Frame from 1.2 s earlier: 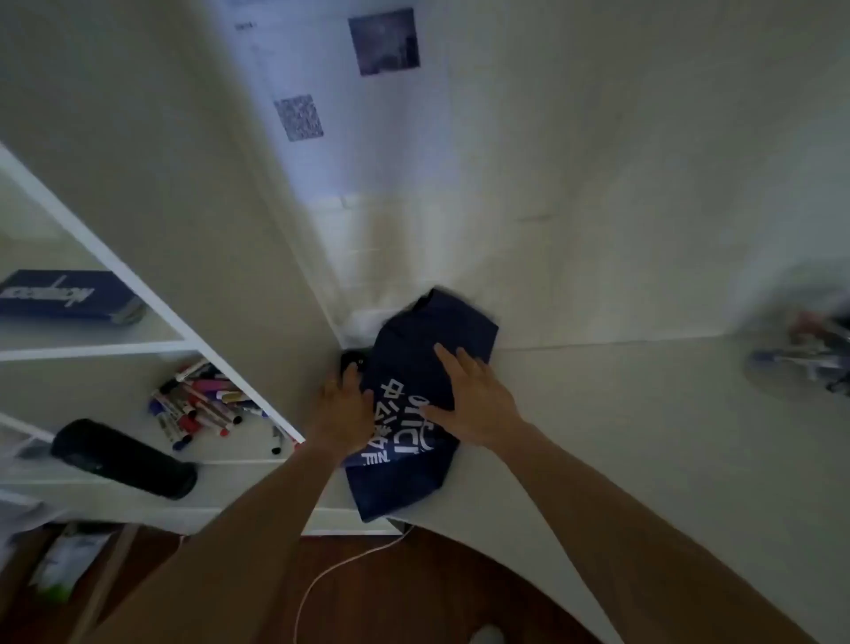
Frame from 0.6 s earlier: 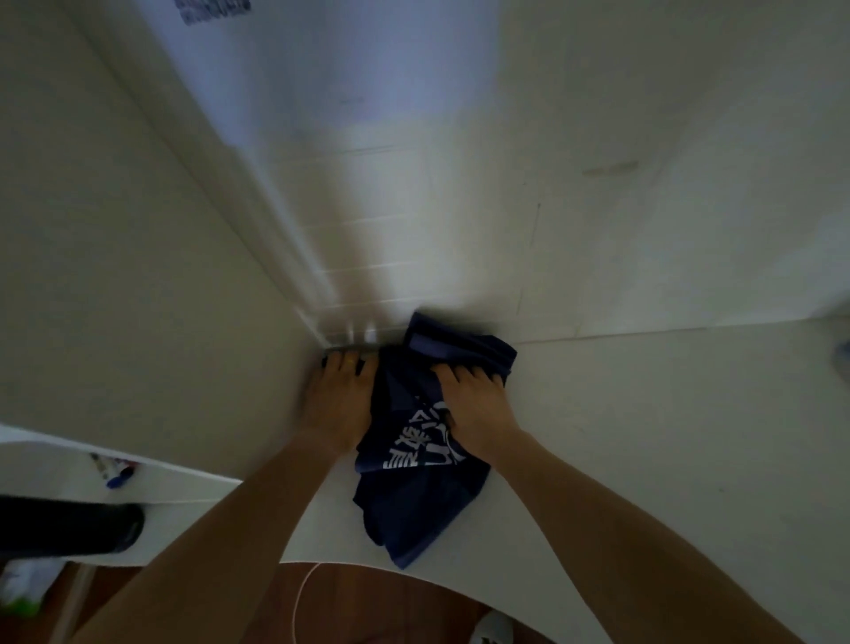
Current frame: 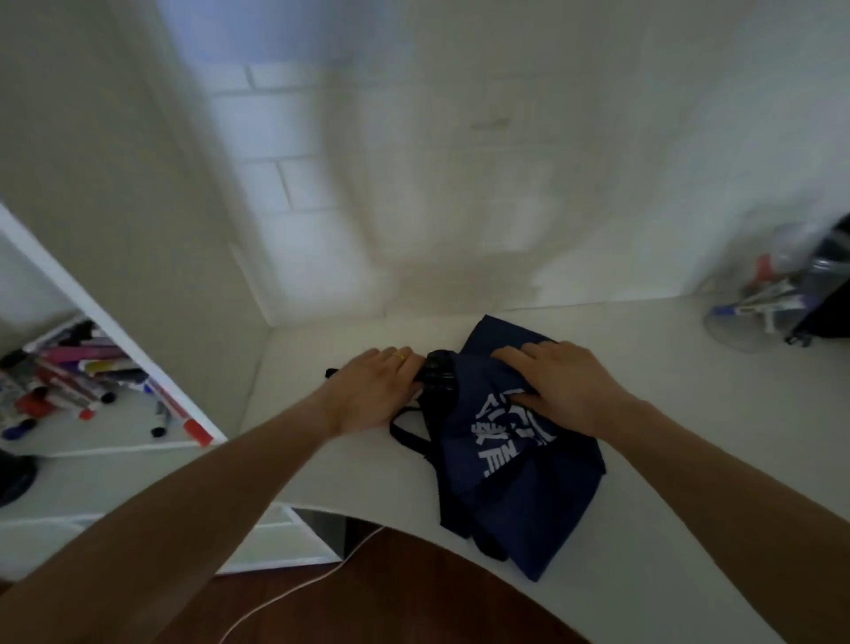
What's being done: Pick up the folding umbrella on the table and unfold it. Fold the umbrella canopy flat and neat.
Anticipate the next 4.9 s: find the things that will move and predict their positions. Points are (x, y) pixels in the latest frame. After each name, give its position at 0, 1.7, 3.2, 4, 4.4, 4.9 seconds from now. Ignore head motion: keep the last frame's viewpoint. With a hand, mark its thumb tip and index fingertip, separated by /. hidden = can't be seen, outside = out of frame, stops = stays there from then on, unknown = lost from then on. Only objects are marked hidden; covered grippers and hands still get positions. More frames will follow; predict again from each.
navy blue folding umbrella: (502, 432) hidden hidden outside (745, 535) (768, 585)
left hand: (418, 380)/(408, 374) outside unknown

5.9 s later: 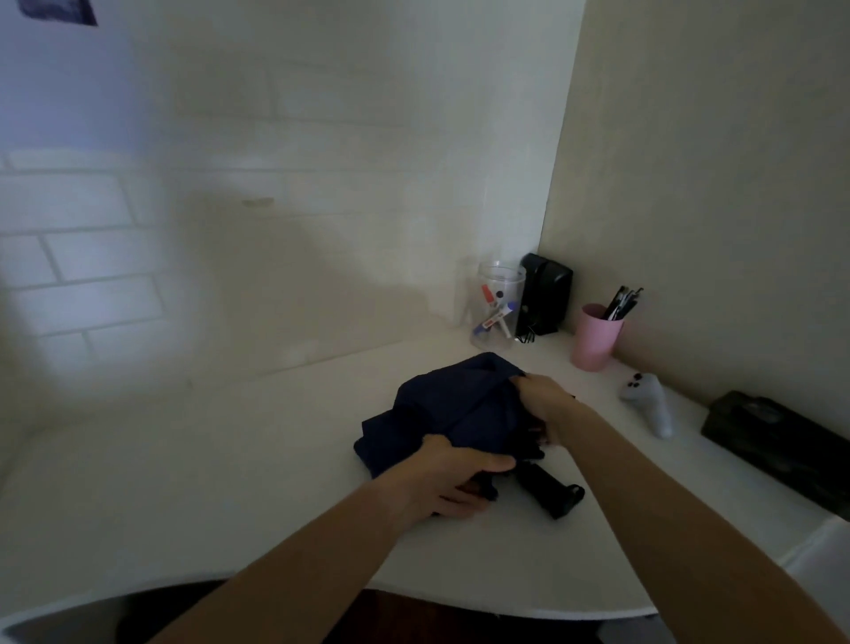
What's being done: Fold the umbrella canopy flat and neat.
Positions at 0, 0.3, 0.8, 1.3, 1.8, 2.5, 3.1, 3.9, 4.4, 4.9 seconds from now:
navy blue folding umbrella: (458, 412) (424, 416) (390, 408) (318, 283) (350, 410) (352, 429) (349, 421) (357, 485) (355, 473) (357, 459)
left hand: (518, 463)/(456, 444) (502, 451)/(423, 436) (337, 449)/(338, 406) (241, 294)/(239, 207) (274, 445)/(254, 396) (348, 372)/(355, 371) (330, 392)/(309, 364) (345, 558)/(323, 519) (346, 536)/(323, 493) (347, 529)/(320, 469)
right hand: (512, 381)/(500, 396) (487, 383)/(470, 396) (461, 307)/(456, 315) (447, 234)/(446, 235) (414, 418)/(418, 415) (413, 458)/(421, 453) (405, 463)/(417, 457) outside (404, 485)/(405, 470) (404, 503)/(405, 478)

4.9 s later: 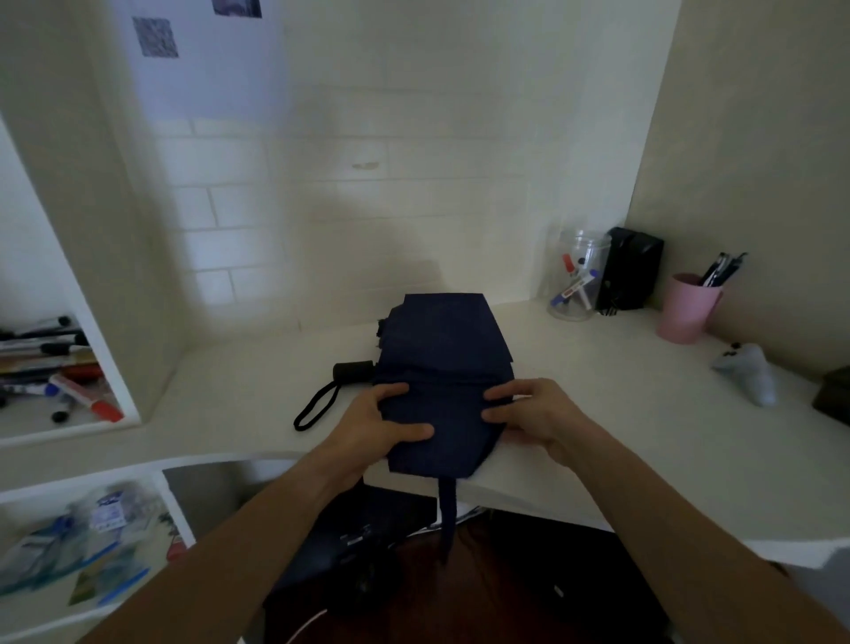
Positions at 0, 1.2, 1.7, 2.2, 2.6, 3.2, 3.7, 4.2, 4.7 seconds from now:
left hand: (435, 430)/(410, 386) (434, 421)/(428, 401) (426, 443)/(427, 396) (404, 458)/(397, 398) (404, 316)/(386, 324) (417, 309)/(404, 317) (426, 313)/(423, 323) (407, 386)/(408, 404) (414, 438)/(416, 410)
right hand: (484, 420)/(485, 402) (452, 422)/(446, 399) (465, 446)/(458, 399) (467, 461)/(452, 414) (482, 327)/(497, 306) (477, 318)/(482, 300) (497, 348)/(500, 337) (494, 400)/(503, 391) (497, 436)/(506, 422)

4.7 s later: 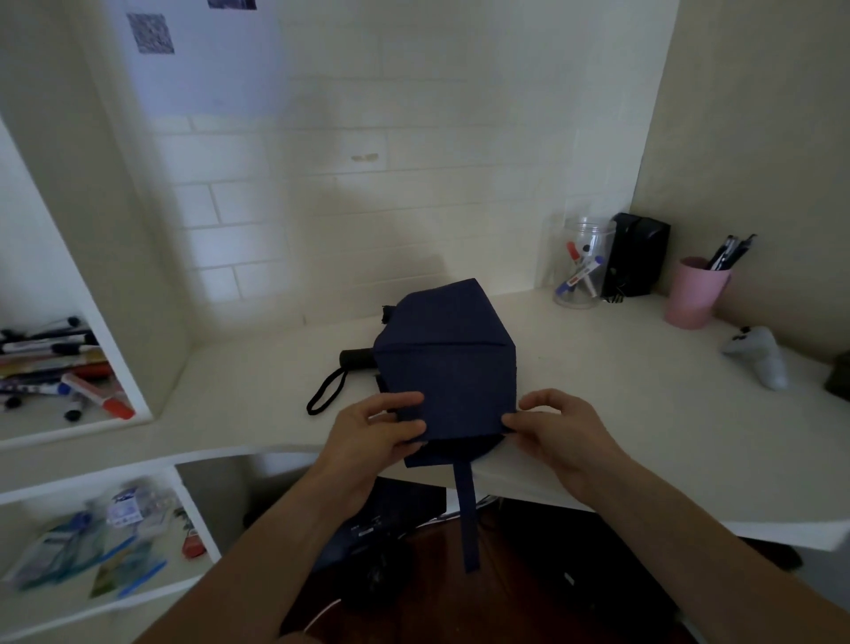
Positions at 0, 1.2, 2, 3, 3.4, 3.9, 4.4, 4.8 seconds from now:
left hand: (422, 428)/(423, 400) (427, 402)/(423, 368) (429, 441)/(429, 383) (416, 308)/(419, 318) (412, 364)/(418, 381) (407, 389)/(382, 369) (414, 436)/(416, 394) (426, 412)/(422, 400)
right hand: (505, 424)/(513, 410) (458, 436)/(453, 391) (484, 335)/(491, 322) (492, 357)/(490, 318) (502, 377)/(503, 358) (507, 408)/(509, 400) (493, 402)/(492, 387) (456, 439)/(447, 391)

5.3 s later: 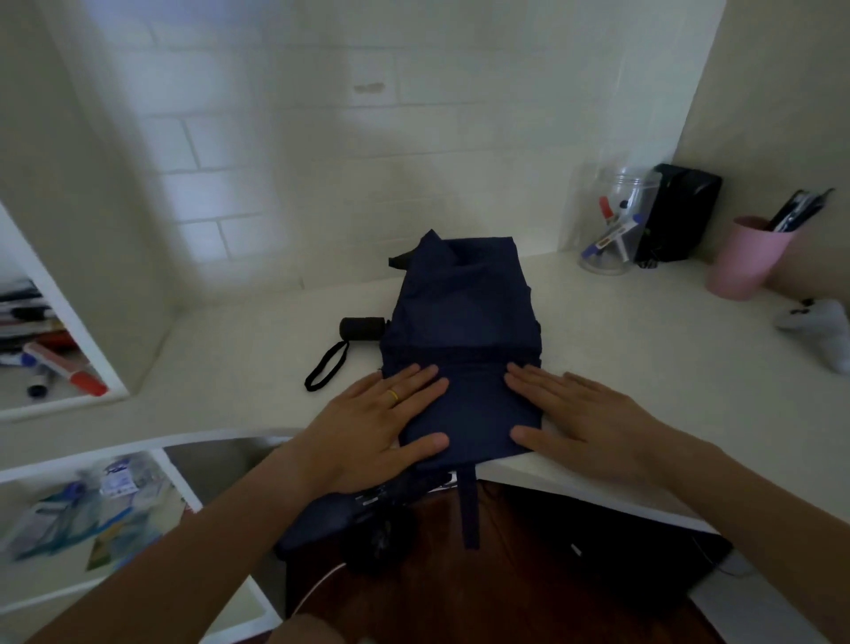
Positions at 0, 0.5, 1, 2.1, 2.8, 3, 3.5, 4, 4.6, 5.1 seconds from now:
navy blue folding umbrella: (462, 348) (460, 344) (460, 352) (462, 362) (469, 360) (463, 352) (458, 367) (459, 368) (460, 374) (467, 381)
left hand: (442, 438)/(446, 375) (442, 438)/(447, 374) (437, 430)/(412, 394) (426, 399)/(398, 446) (466, 398)/(474, 355) (466, 427)/(475, 376) (444, 448)/(442, 379) (439, 435)/(443, 377) (439, 434)/(441, 384) (406, 349)/(385, 341)
right hand: (512, 434)/(503, 376) (486, 266)/(501, 220) (523, 384)/(528, 348) (532, 377)/(552, 380) (526, 436)/(523, 419) (490, 398)/(486, 353) (505, 433)/(490, 383) (475, 275)/(490, 250) (530, 385)/(522, 376) (538, 420)/(532, 407)

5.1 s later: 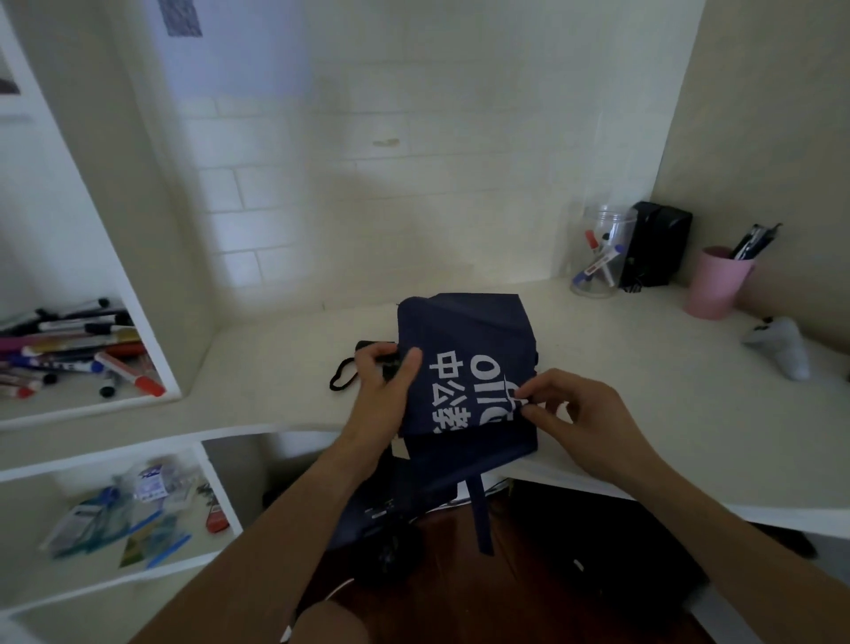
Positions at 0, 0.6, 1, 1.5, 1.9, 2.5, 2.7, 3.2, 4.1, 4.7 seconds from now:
navy blue folding umbrella: (467, 378) (467, 374) (467, 378) (466, 383) (468, 384) (466, 384) (468, 383) (474, 356) (471, 355) (470, 344)
left hand: (418, 352)/(400, 347) (435, 343)/(441, 327) (441, 349)/(442, 335) (421, 348)/(423, 348) (423, 382)/(422, 348) (426, 408)/(431, 359) (421, 419)/(431, 368) (417, 350)/(417, 350) (459, 405)/(476, 370) (454, 398)/(455, 378)
right hand: (526, 410)/(520, 399) (510, 390)/(524, 380) (486, 389)/(510, 367) (512, 402)/(517, 402) (519, 419)/(519, 407) (479, 398)/(470, 359) (479, 440)/(469, 386) (477, 411)/(469, 368) (500, 291)/(521, 281) (518, 388)/(516, 376)

